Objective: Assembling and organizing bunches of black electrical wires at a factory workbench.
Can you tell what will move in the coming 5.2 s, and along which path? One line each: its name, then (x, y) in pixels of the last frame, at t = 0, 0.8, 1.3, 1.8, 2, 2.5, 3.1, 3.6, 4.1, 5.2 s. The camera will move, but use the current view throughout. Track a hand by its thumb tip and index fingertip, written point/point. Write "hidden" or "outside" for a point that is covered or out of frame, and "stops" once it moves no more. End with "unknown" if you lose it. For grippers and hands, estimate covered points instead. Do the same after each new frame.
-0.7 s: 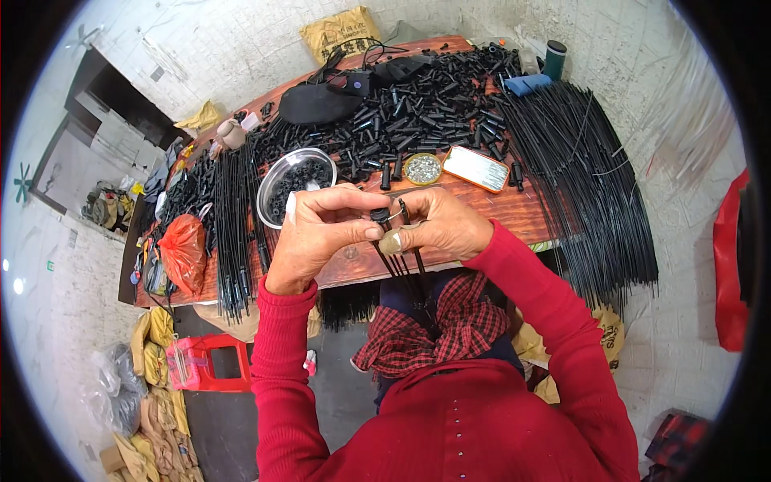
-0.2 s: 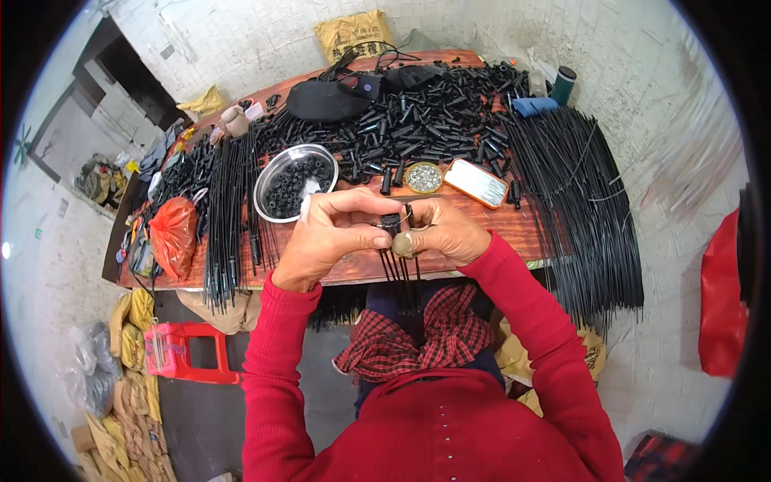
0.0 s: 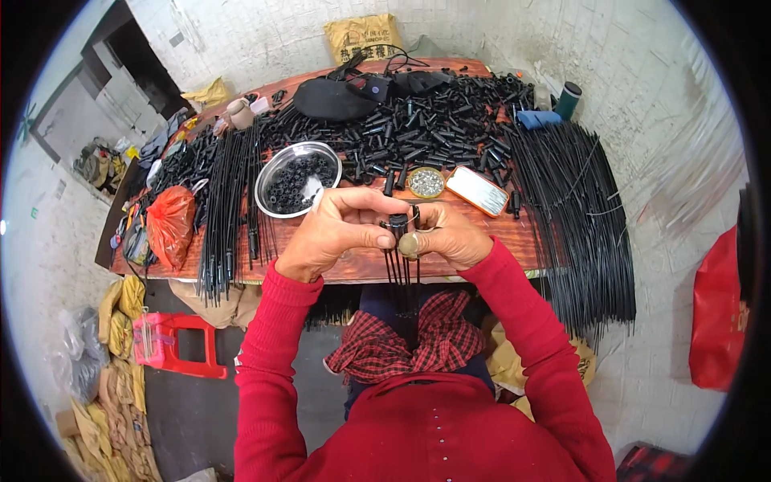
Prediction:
yellow-handled cutting pliers: hidden hidden (478, 247) (478, 247) (478, 247) (478, 247) (478, 247) (478, 247) hidden (445, 248)
left hand: (392, 245)/(398, 210) (395, 246)/(410, 218) (386, 217)/(385, 183) (374, 216)/(379, 189) (371, 221)/(374, 190) (383, 214)/(381, 180) (371, 223)/(375, 190) (371, 214)/(379, 180) (384, 225)/(382, 182) (376, 202)/(392, 209)
right hand: (399, 242)/(394, 239) (412, 253)/(404, 243) (390, 221)/(393, 217) (388, 229)/(393, 231) (379, 238)/(403, 242) (376, 228)/(391, 226) (372, 239)/(389, 235) (375, 239)/(395, 234) (393, 237)/(393, 199) (456, 266)/(462, 248)

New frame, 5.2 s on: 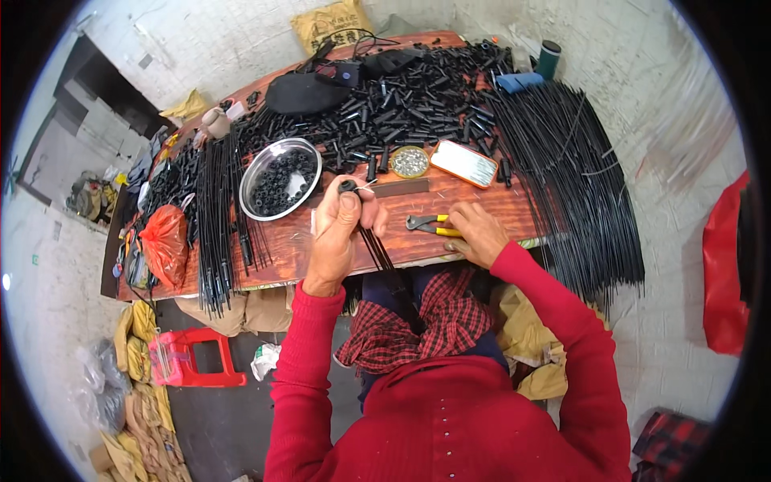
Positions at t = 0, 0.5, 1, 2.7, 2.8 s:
yellow-handled cutting pliers: (438, 225) (455, 209) (425, 180) (448, 208) (448, 208)
left hand: (349, 192)/(370, 195) (347, 194)/(363, 201) (359, 196)/(379, 171) (382, 213)/(399, 183) (383, 213)/(400, 184)
right hand: (452, 243)/(455, 224) (457, 217)/(458, 222) (469, 189)/(444, 168) (478, 232)/(473, 207) (477, 237)/(469, 187)

